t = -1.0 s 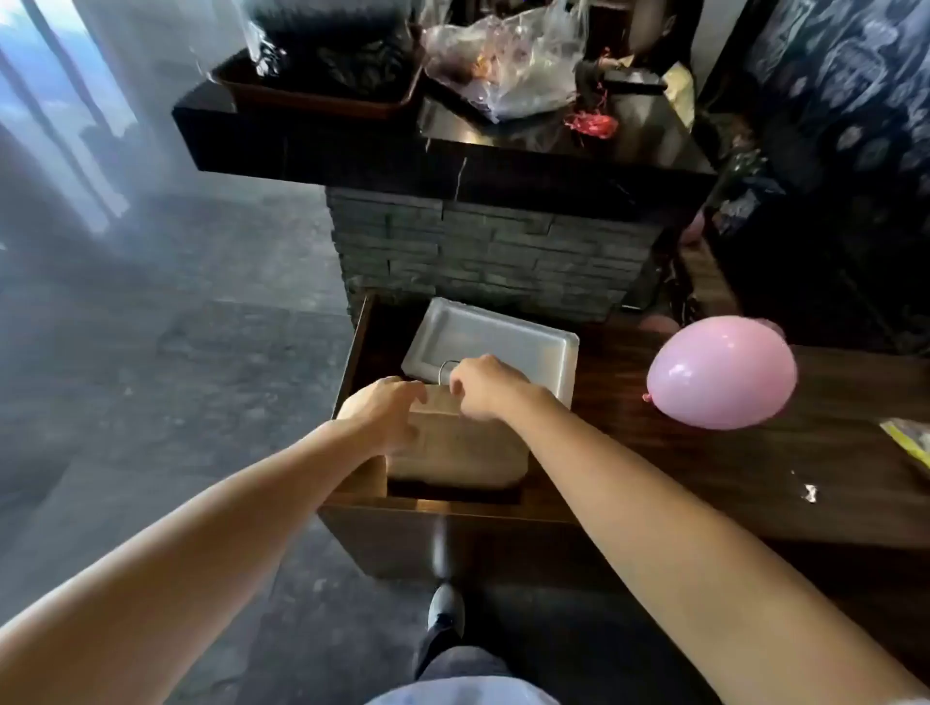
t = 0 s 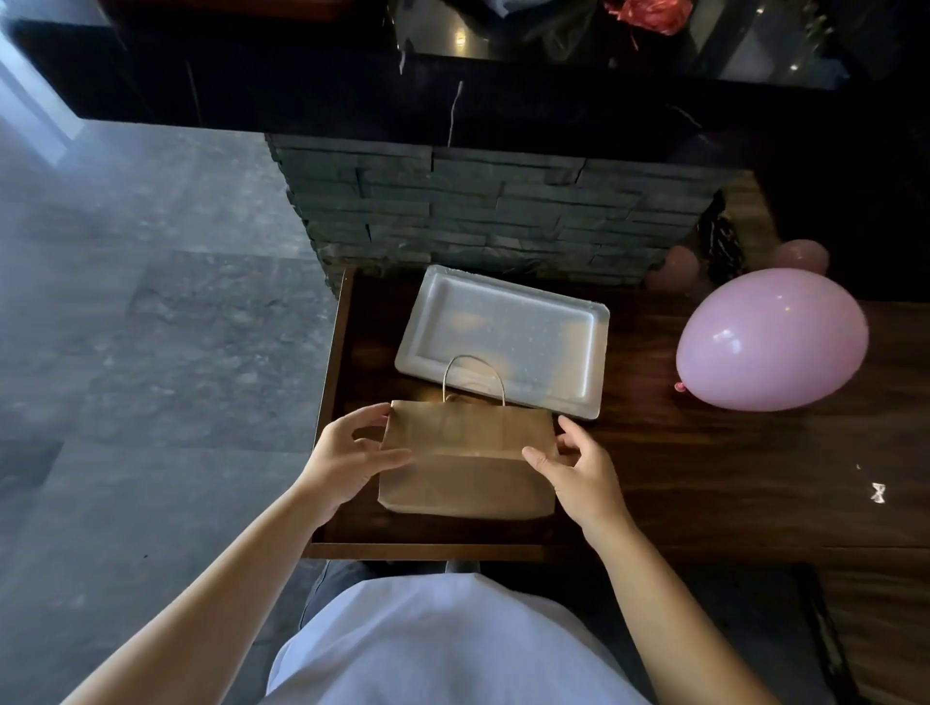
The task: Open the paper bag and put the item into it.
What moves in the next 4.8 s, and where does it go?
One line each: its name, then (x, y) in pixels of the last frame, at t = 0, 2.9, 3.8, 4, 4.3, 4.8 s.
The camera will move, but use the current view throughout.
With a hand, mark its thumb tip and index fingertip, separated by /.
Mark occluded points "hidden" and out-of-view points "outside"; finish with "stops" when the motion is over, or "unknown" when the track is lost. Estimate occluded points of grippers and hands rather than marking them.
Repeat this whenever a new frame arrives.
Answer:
brown paper bag: (468, 458) (493, 479) (492, 478) (492, 478) (486, 484) (491, 496)
left hand: (411, 458)/(394, 408) (429, 538)/(420, 530) (466, 492)/(454, 475) (476, 479)/(464, 459) (492, 443)/(497, 465) (485, 435)/(486, 450)
right hand: (526, 446)/(556, 415) (498, 460)/(497, 442) (506, 480)/(515, 457) (520, 492)/(518, 475) (490, 441)/(486, 447) (517, 430)/(516, 444)

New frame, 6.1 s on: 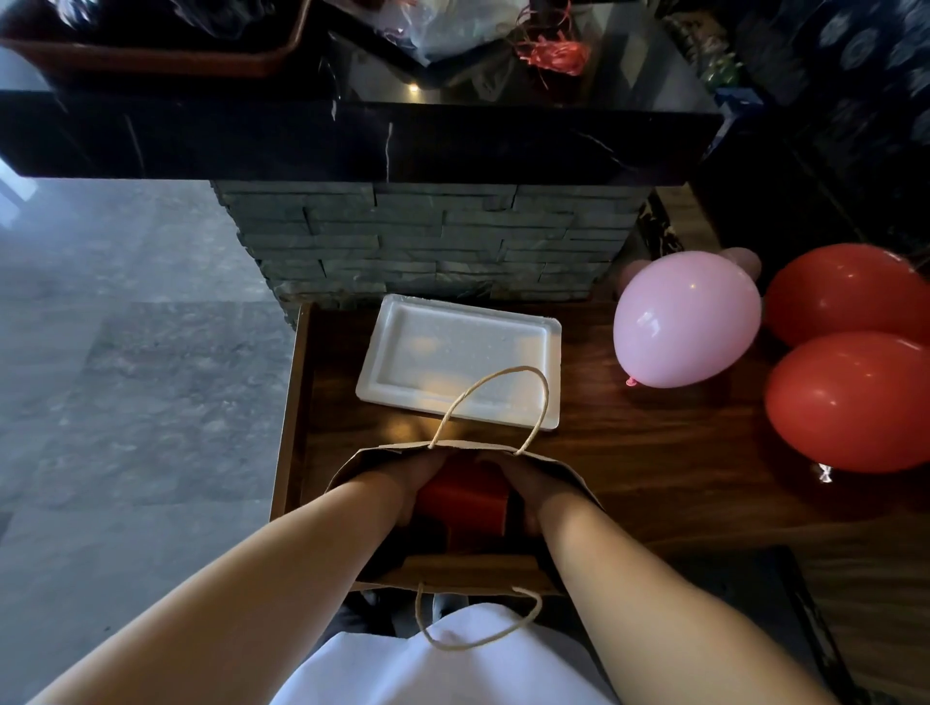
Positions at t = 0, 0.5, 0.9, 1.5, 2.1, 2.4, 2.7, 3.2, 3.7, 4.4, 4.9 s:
brown paper bag: (462, 516) (470, 517) (474, 506) (478, 490) (470, 482) (464, 501) (469, 522) (470, 491) (470, 491) (470, 491) (464, 472)
small red box: (464, 499) (478, 503) (477, 495) (477, 483) (462, 507) (459, 512) (463, 517) (469, 513) (464, 508) (492, 491) (492, 491)
round tin with pale lid: hidden hidden hidden hidden hidden (414, 516) (421, 515) (418, 504) (417, 502) (419, 492) (419, 492)
right hand: (475, 451)/(484, 460) (494, 447)/(501, 470) unknown

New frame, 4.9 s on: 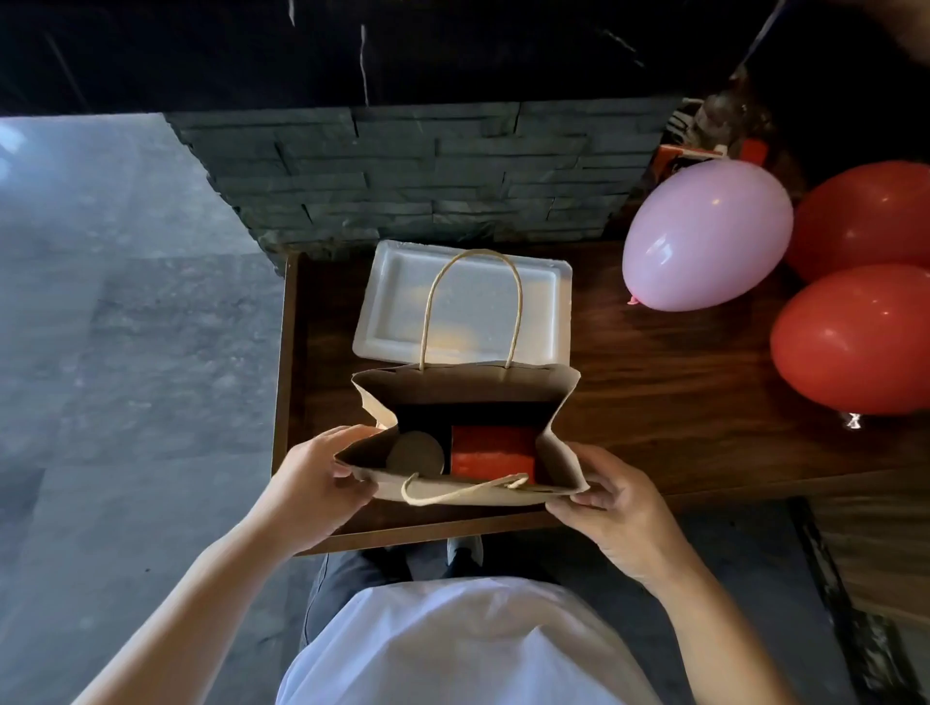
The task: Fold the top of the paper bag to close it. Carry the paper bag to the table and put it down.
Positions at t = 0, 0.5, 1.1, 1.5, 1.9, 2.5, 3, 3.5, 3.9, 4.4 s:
brown paper bag: (465, 436) (459, 449) (460, 456) (460, 454) (461, 455) (458, 445) (379, 436) outside hidden hidden
left hand: (372, 484)/(384, 439) (371, 411)/(355, 392) (446, 463)/(450, 454) (393, 458)/(398, 450) (385, 469)/(405, 443) (415, 453)/(412, 451) (311, 438)/(302, 437) outside unknown
right hand: (544, 503)/(545, 452) (529, 438)/(538, 402) (444, 458)/(449, 451) (517, 454)/(513, 445) (518, 466)/(510, 443) (494, 454)/(498, 444) (433, 428)/(445, 411) outside unknown

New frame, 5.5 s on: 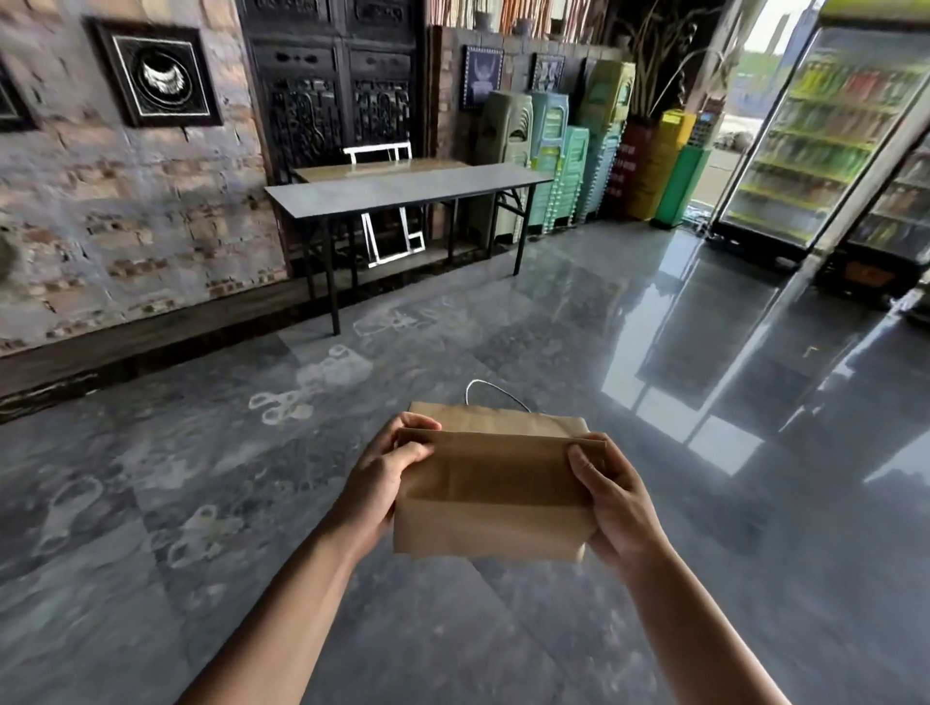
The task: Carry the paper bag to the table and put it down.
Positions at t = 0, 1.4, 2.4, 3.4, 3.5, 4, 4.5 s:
brown paper bag: (494, 483) (460, 212) (399, 153) (355, 156) (354, 161) (354, 172) (355, 176)
left hand: (431, 450)/(440, 433) (429, 206)/(435, 195) (380, 144)/(381, 141) (345, 157)/(342, 153) (344, 162)/(342, 158) (346, 174)/(347, 171) (340, 177)/(339, 177)
right hand: (566, 449)/(565, 456) (486, 201)/(480, 197) (414, 143)/(413, 145) (367, 155)/(367, 151) (366, 160)/(365, 158) (365, 170)/(361, 172) (372, 174)/(371, 175)

